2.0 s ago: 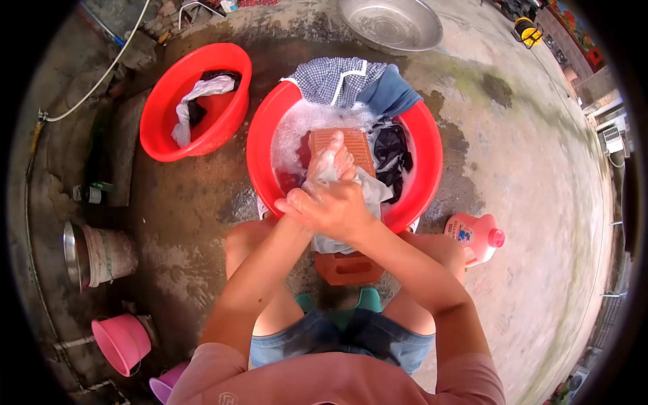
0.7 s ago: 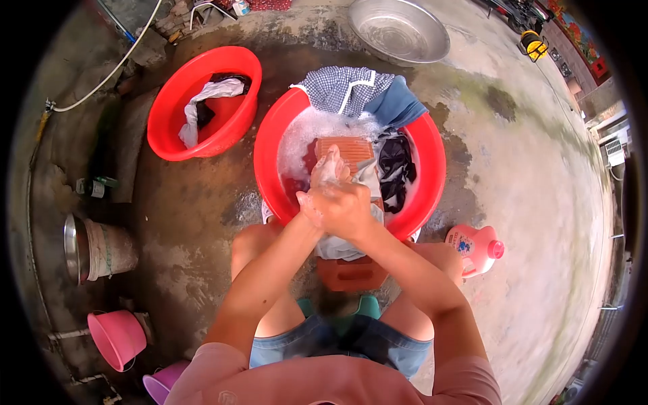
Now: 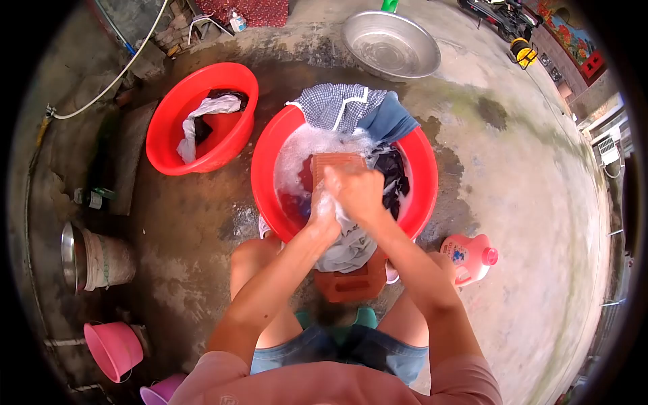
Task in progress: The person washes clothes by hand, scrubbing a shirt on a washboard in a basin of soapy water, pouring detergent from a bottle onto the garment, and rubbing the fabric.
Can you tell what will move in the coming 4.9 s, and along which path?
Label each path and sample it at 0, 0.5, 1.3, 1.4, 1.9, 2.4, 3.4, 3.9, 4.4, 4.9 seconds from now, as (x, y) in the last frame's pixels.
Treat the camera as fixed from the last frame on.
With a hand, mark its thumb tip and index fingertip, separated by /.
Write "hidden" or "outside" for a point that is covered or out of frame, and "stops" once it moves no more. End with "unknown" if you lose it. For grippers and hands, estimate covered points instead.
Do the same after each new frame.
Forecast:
white T-shirt with black print: (346, 239) (347, 222) (359, 219) (359, 215) (341, 243) (346, 228) (342, 245) (353, 224) (352, 241) (352, 246)
left hand: (332, 171)/(342, 174) (321, 146)/(322, 172) (353, 204)/(342, 196) (352, 189)/(347, 185) (338, 153)/(349, 156) (329, 154)/(345, 162) (333, 165)/(346, 166) (323, 182)/(320, 197) (330, 162)/(336, 172) (338, 148)/(349, 164)
right hand: (315, 188)/(324, 194) (352, 174)/(351, 185) (403, 131)/(391, 142) (412, 129)/(401, 137) (315, 190)/(322, 197) (346, 149)/(355, 167) (319, 185)/(328, 196) (361, 197)/(367, 202) (335, 193)/(342, 195) (336, 189)/(334, 180)

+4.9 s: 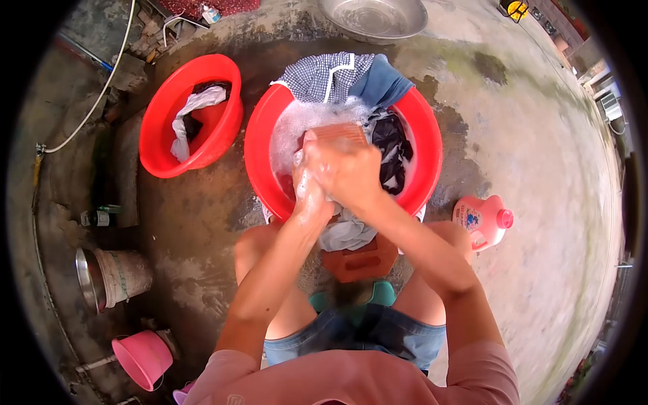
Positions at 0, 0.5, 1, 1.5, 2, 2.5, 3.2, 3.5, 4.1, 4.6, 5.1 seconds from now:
white T-shirt with black print: (346, 228) (349, 225) (349, 204) (348, 221) (344, 223) (344, 207) (350, 206) (342, 227) (349, 210) (341, 193) (346, 214)
left hand: (316, 121)/(330, 137) (316, 139)/(331, 147) (301, 129)/(317, 136) (304, 133)/(316, 153) (316, 127)/(331, 137) (268, 129)/(281, 166) (306, 141)/(312, 162) (304, 146)/(322, 148) (305, 140)/(316, 152) (292, 127)/(302, 151) (305, 133)/(317, 160)
right hand: (321, 167)/(317, 157) (312, 177)/(305, 173) (333, 128)/(352, 139) (297, 187)/(294, 180) (311, 150)/(315, 157) (327, 159)/(347, 164) (301, 190)/(302, 189) (308, 182)/(309, 180) (339, 134)/(357, 147) (345, 123)/(370, 142) (284, 194)/(297, 200)

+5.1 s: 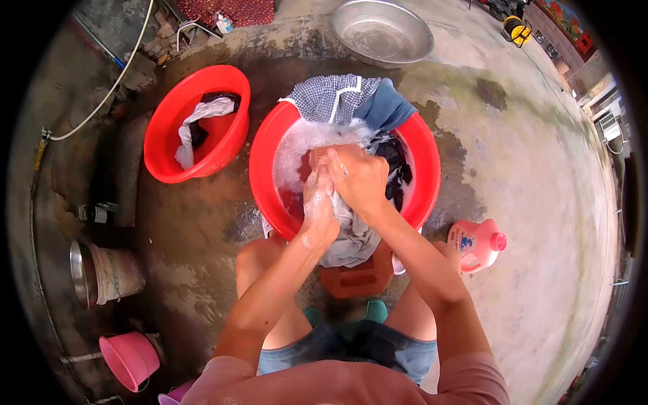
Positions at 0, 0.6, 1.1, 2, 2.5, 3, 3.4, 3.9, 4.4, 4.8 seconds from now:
white T-shirt with black print: (351, 231) (362, 223) (347, 218) (350, 239) (354, 230) (347, 224) (346, 221) (347, 237) (338, 241) (349, 231)
left hand: (316, 153)/(326, 179) (325, 155)/(333, 163) (290, 149)/(297, 176) (326, 153)/(338, 160) (363, 218)/(358, 214) (321, 195)/(335, 188) (327, 172)/(324, 177) (312, 163)/(325, 170) (308, 156)/(319, 170) (316, 154)/(328, 171)
right hand: (295, 209)/(307, 216) (311, 193)/(316, 200) (347, 171)/(358, 181) (325, 163)/(335, 170) (356, 166)/(352, 173) (359, 206)/(356, 204) (351, 176)/(350, 178) (301, 204)/(310, 207) (301, 185)/(319, 197) (320, 165)/(335, 180)

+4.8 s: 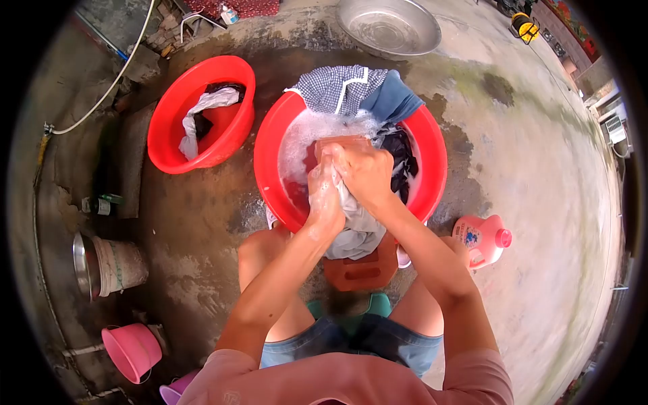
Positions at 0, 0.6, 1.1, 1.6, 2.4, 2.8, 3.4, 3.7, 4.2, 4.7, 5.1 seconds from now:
white T-shirt with black print: (355, 223) (374, 216) (367, 219) (348, 213) (353, 206) (338, 202) (324, 198) (326, 209) (340, 197) (339, 199) (343, 233)
left hand: (322, 143)/(334, 161) (328, 150)/(344, 158) (327, 154)/(343, 161) (307, 141)/(317, 164) (349, 201)/(358, 180) (320, 165)/(311, 165) (308, 157)/(308, 147) (331, 173)/(338, 154) (311, 173)/(315, 173) (315, 147)/(317, 151) (330, 130)/(345, 146)
right hand: (327, 155)/(341, 170) (318, 170)/(330, 182) (325, 159)/(339, 178) (345, 148)/(356, 170) (386, 166)/(363, 164) (390, 207)/(377, 200) (353, 214)/(357, 214) (338, 207)/(333, 184) (372, 190)/(372, 131) (354, 164)/(370, 164) (313, 168)/(330, 178)

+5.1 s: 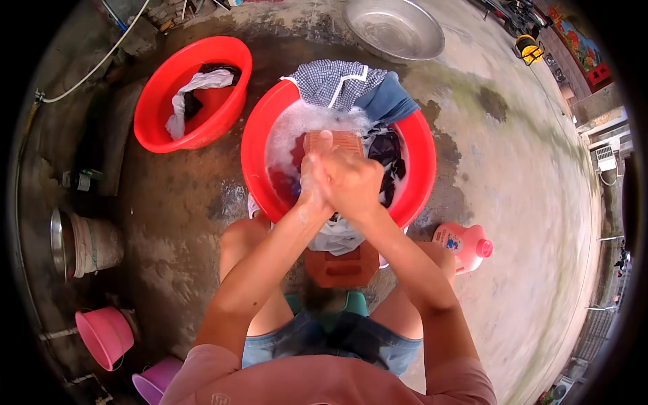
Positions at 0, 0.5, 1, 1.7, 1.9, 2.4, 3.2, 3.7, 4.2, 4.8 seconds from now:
white T-shirt with black print: (336, 230) (337, 230) (338, 214) (334, 233) (334, 234) (333, 225) (331, 234) (342, 224) (333, 229) (358, 215)
left hand: (333, 123)/(347, 141) (322, 138)/(335, 152) (320, 125)/(330, 154) (321, 147)/(339, 147) (312, 147)/(338, 147) (313, 136)/(324, 151) (313, 143)/(323, 168) (333, 139)/(348, 157) (307, 132)/(314, 160) (312, 151)/(324, 166)
right hand: (313, 160)/(329, 172) (321, 157)/(335, 173) (342, 141)/(354, 169) (303, 186)/(326, 195) (307, 189)/(315, 191) (326, 147)/(342, 161) (314, 156)/(335, 178) (342, 134)/(348, 163) (314, 170)/(328, 187) (311, 175)/(323, 191)

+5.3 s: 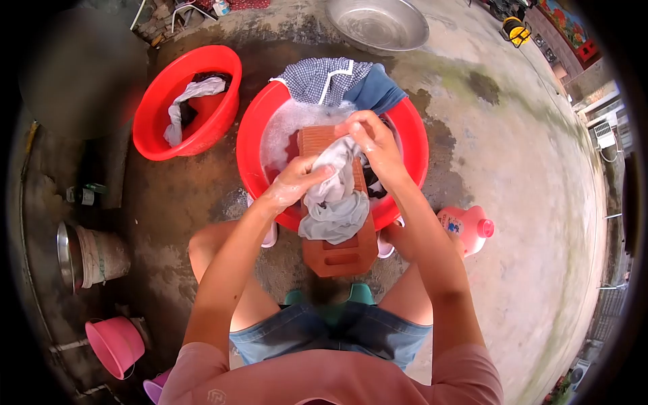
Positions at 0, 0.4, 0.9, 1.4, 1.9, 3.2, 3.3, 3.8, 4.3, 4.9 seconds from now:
white T-shirt with black print: (335, 197) (326, 213) (366, 212) (342, 233) (346, 193) (352, 168) (353, 161) (323, 166) (329, 166) (322, 186)
left hand: (333, 170)/(337, 171) (247, 204)/(303, 151) (329, 140)/(350, 159) (321, 146)/(334, 163) (270, 169)/(306, 150) (323, 173)/(318, 162) (312, 180)/(316, 160) (305, 122)/(319, 129) (309, 129)/(327, 133) (292, 123)/(311, 119)
right hand: (351, 128)/(348, 131) (359, 192)/(362, 167) (310, 209)/(333, 220) (352, 170)/(354, 169) (427, 105)/(411, 96) (404, 139)/(358, 123) (420, 112)/(382, 98) (290, 169)/(289, 154) (347, 115)/(346, 117) (328, 128)/(336, 126)

